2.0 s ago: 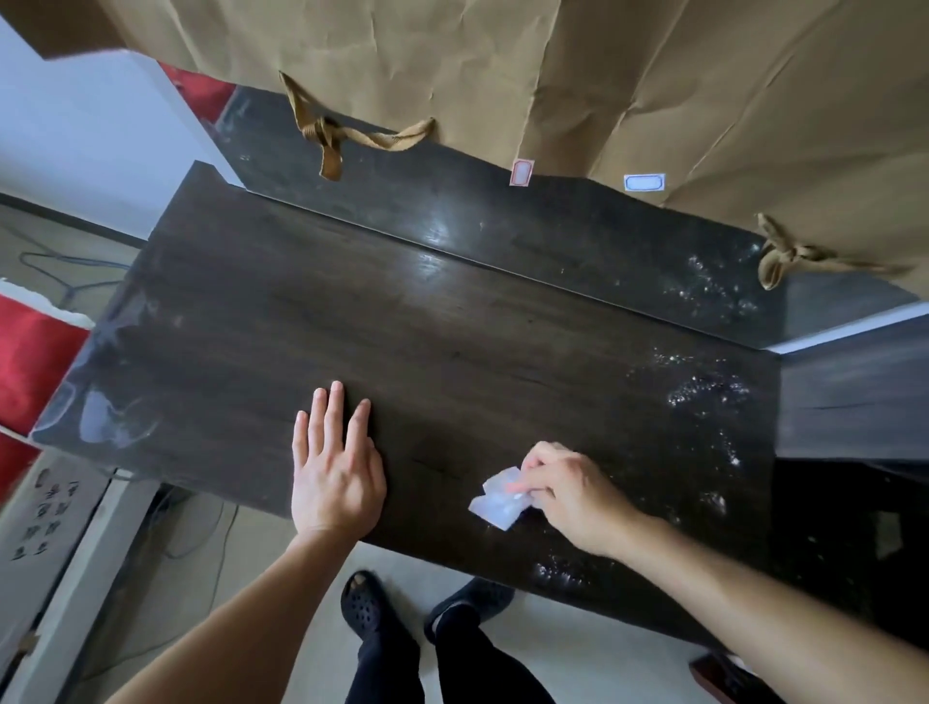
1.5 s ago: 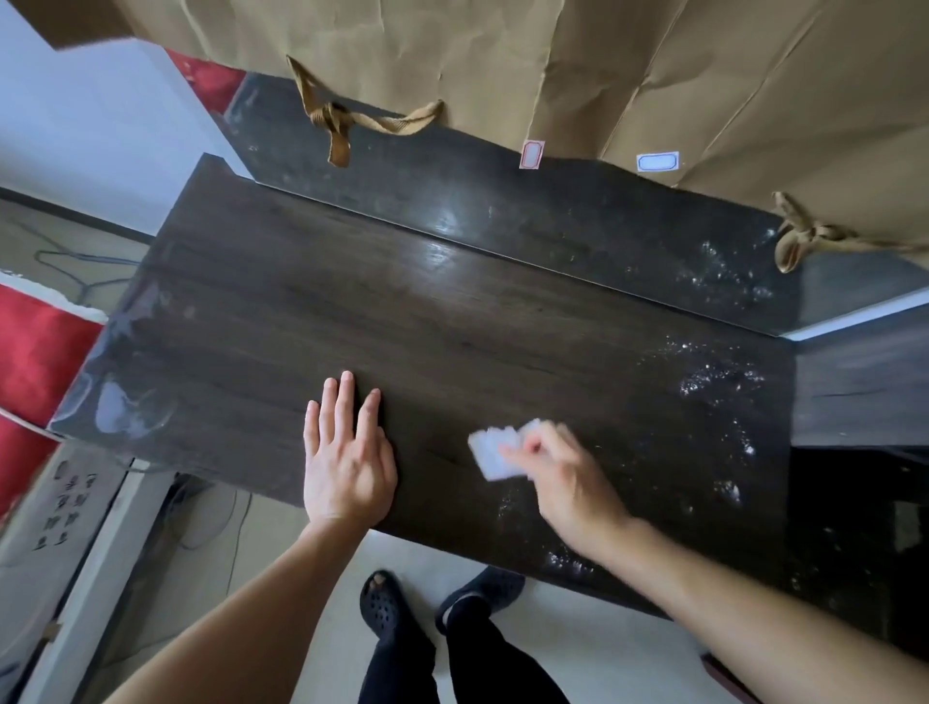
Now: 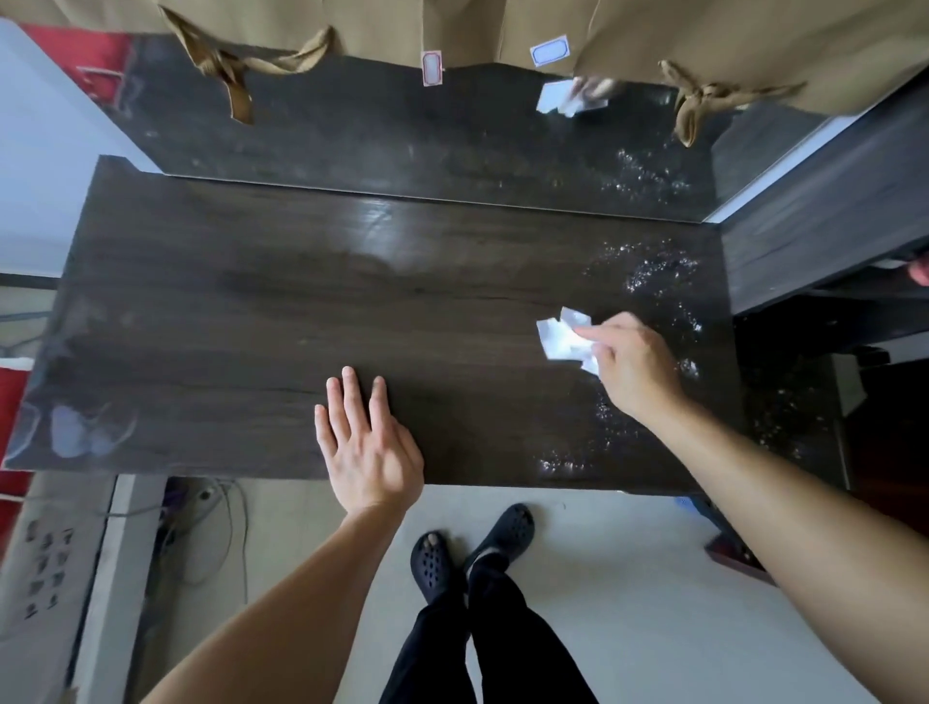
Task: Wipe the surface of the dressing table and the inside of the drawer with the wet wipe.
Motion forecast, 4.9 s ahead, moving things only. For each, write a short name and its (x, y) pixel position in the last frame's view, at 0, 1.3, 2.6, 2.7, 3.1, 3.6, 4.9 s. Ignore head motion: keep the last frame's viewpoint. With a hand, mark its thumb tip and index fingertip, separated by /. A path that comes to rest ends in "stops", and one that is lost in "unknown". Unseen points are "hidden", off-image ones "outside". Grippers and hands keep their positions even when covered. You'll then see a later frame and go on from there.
white wet wipe: (568, 338) (705, 277) (665, 225) (626, 227) (601, 227) (669, 253) (713, 361)
left hand: (387, 423)/(370, 385) (486, 411)/(461, 380) stops
right hand: (609, 346)/(581, 332) (741, 290)/(725, 275) (685, 242)/(672, 236) (642, 243)/(638, 240) (624, 242)/(610, 238) (708, 263)/(687, 258) (735, 352)/(730, 346)

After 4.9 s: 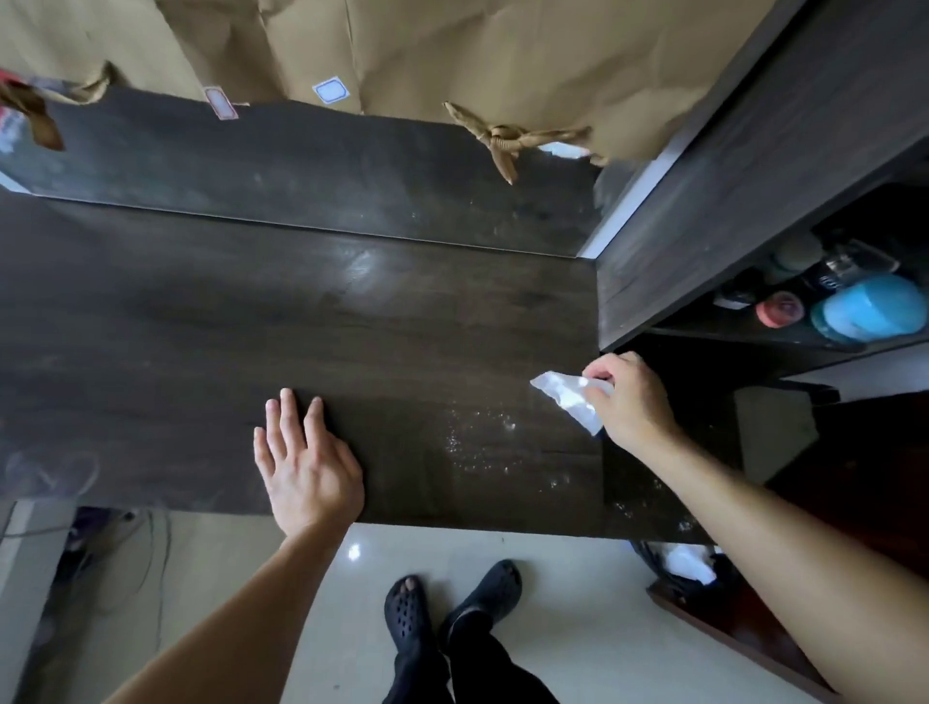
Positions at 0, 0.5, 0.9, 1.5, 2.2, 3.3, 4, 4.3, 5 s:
white wet wipe: (572, 396) (551, 483) (507, 537) (452, 522) (497, 358) (733, 569) (677, 552) (722, 431) (666, 506)
left hand: (326, 438)/(308, 406) (325, 441)/(310, 406) (325, 441)/(310, 405) (326, 439)/(309, 406) (326, 439)/(311, 405) (574, 478)/(565, 445) (586, 461)/(564, 428) stops
right hand: (593, 388)/(587, 382) (582, 475)/(567, 474) (544, 544)/(526, 537) (483, 529)/(465, 526) (509, 375)/(501, 374) (754, 601)/(733, 570) (710, 582)/(684, 557) (727, 459)/(711, 441) (667, 531)/(666, 529)

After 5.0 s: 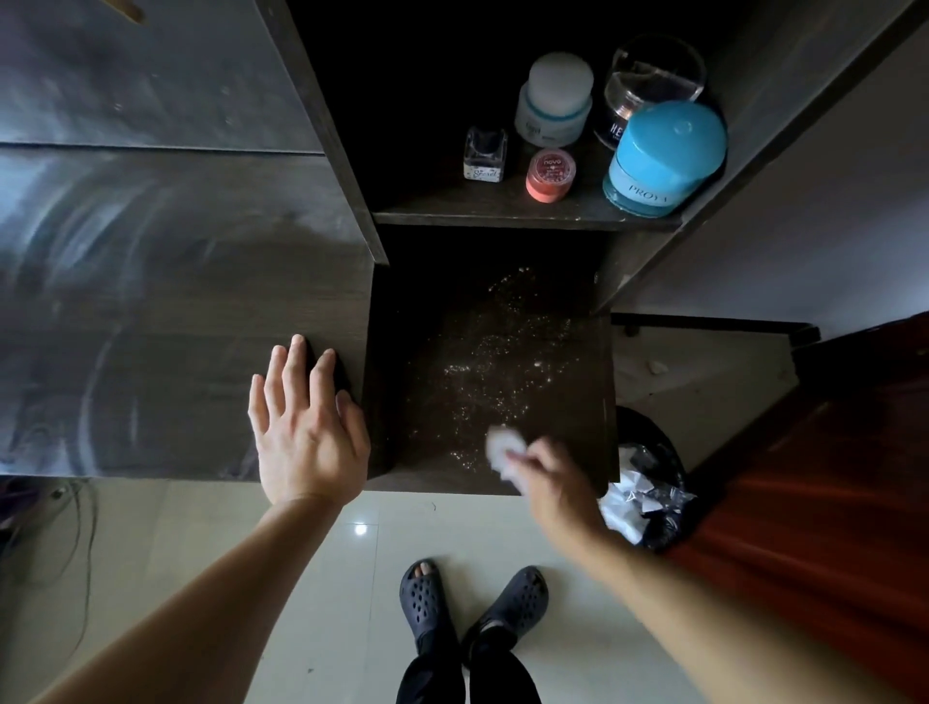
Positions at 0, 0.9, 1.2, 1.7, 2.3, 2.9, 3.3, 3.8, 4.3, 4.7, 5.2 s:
white wet wipe: (505, 451) (557, 296) (504, 430) (492, 384) (472, 359) (457, 408) (417, 343) (481, 448) (463, 352) (457, 472) (401, 376)
left hand: (338, 393)/(320, 357) (340, 393)/(321, 358) (339, 393)/(321, 359) (338, 391)/(320, 358) (338, 393)/(320, 356) (337, 394)/(321, 358) (337, 396)/(321, 358) (338, 394)/(320, 357) (338, 395)/(322, 359) (324, 393)/(313, 358) (278, 391)/(268, 356)
right hand: (503, 480)/(503, 478) (563, 309)/(563, 300) (519, 447)/(499, 440) (516, 419)/(497, 394) (500, 382)/(475, 365) (491, 402)/(464, 398) (442, 360)/(419, 352) (509, 474)/(481, 455) (488, 392)/(465, 366) (472, 479)/(442, 459) (420, 388)/(410, 368)

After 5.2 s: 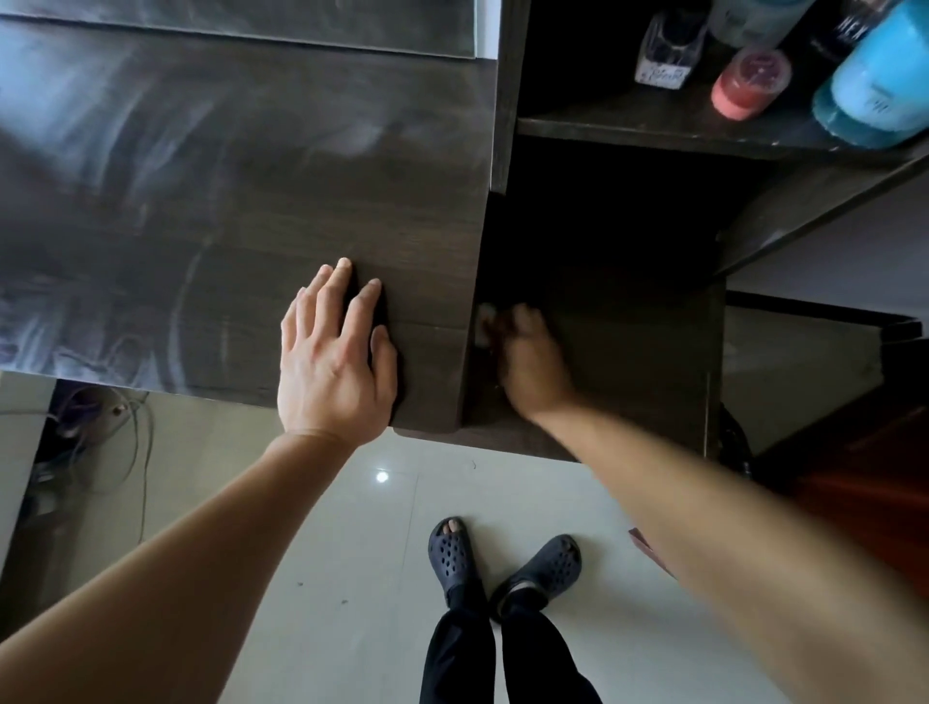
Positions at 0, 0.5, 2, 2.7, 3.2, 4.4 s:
white wet wipe: (485, 327) (496, 263) (645, 344) (592, 432) (604, 463) hidden
left hand: (378, 326)/(367, 286) (377, 329)/(366, 287) (377, 329)/(366, 287) (377, 329)/(367, 285) (378, 330)/(369, 286) (645, 429)/(644, 393)
right hand: (506, 341)/(494, 319) (515, 268)/(510, 257) (649, 373)/(642, 344) (609, 444)/(592, 423) (620, 486)/(608, 469) (704, 521)/(703, 520)

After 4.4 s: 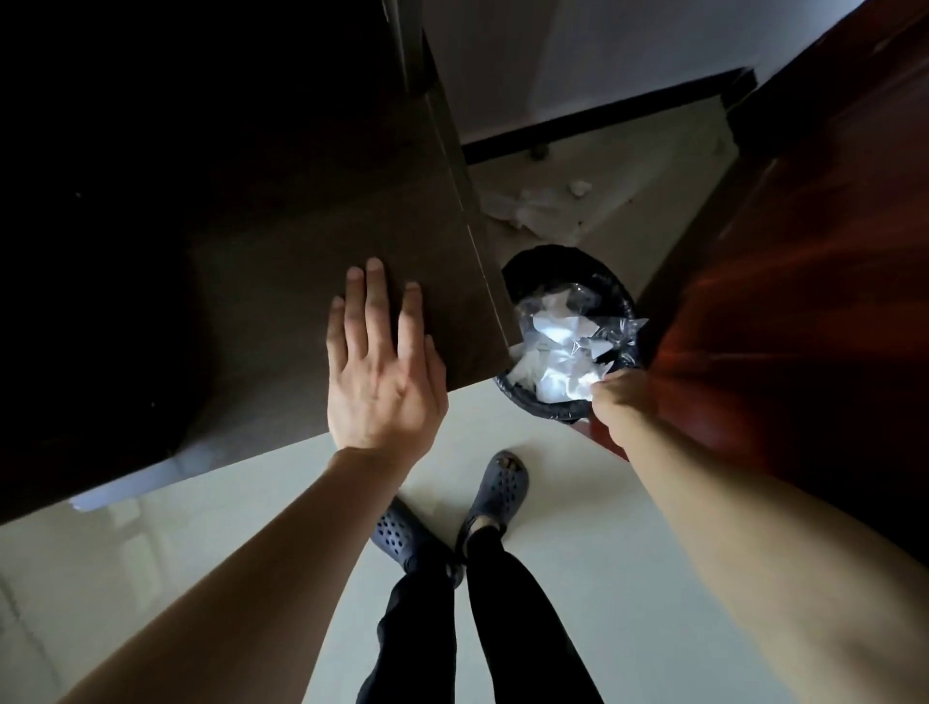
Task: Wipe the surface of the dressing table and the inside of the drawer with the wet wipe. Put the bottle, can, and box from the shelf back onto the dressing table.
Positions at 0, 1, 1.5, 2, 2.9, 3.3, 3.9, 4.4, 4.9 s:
left hand: (420, 336)/(403, 289) (127, 558)/(184, 508) unknown
right hand: (589, 388)/(590, 386) (544, 471)/(530, 419) unknown

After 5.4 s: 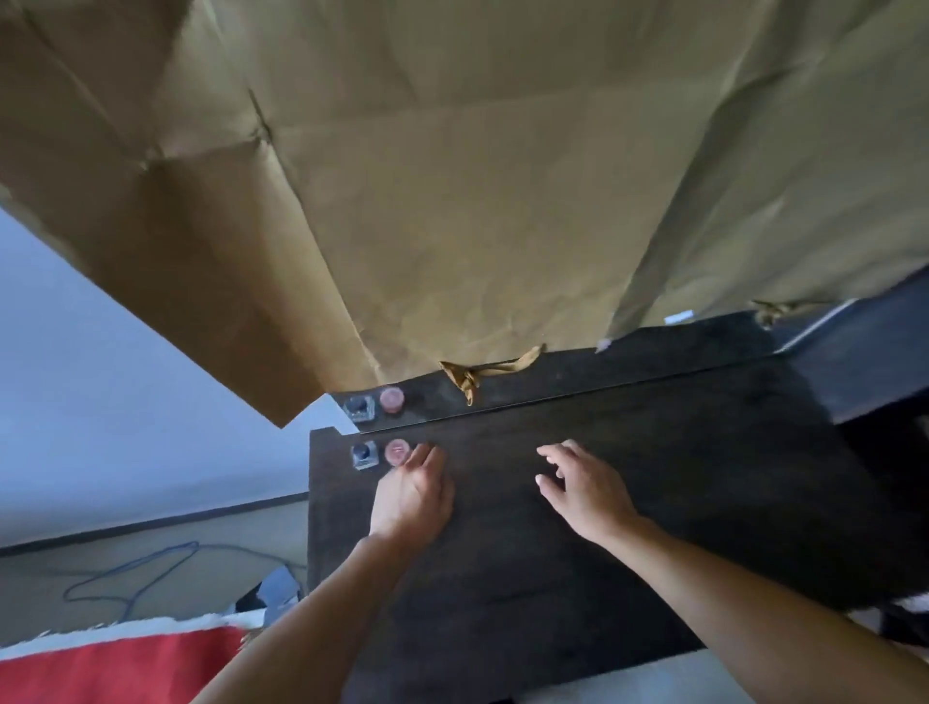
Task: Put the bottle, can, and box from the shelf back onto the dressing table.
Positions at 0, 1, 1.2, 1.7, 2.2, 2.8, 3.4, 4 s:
white-lidded cream jar: outside outside outside outside outside outside (865, 650) (585, 577)
blue cream jar: outside outside outside outside outside outside outside (651, 481)
left hand: (443, 483)/(440, 474) outside outside outside outside outside (876, 646)/(822, 614) (593, 573)/(556, 559)
right hand: (538, 474)/(538, 450) outside outside outside outside outside outside/(918, 539) (663, 508)/(627, 461)

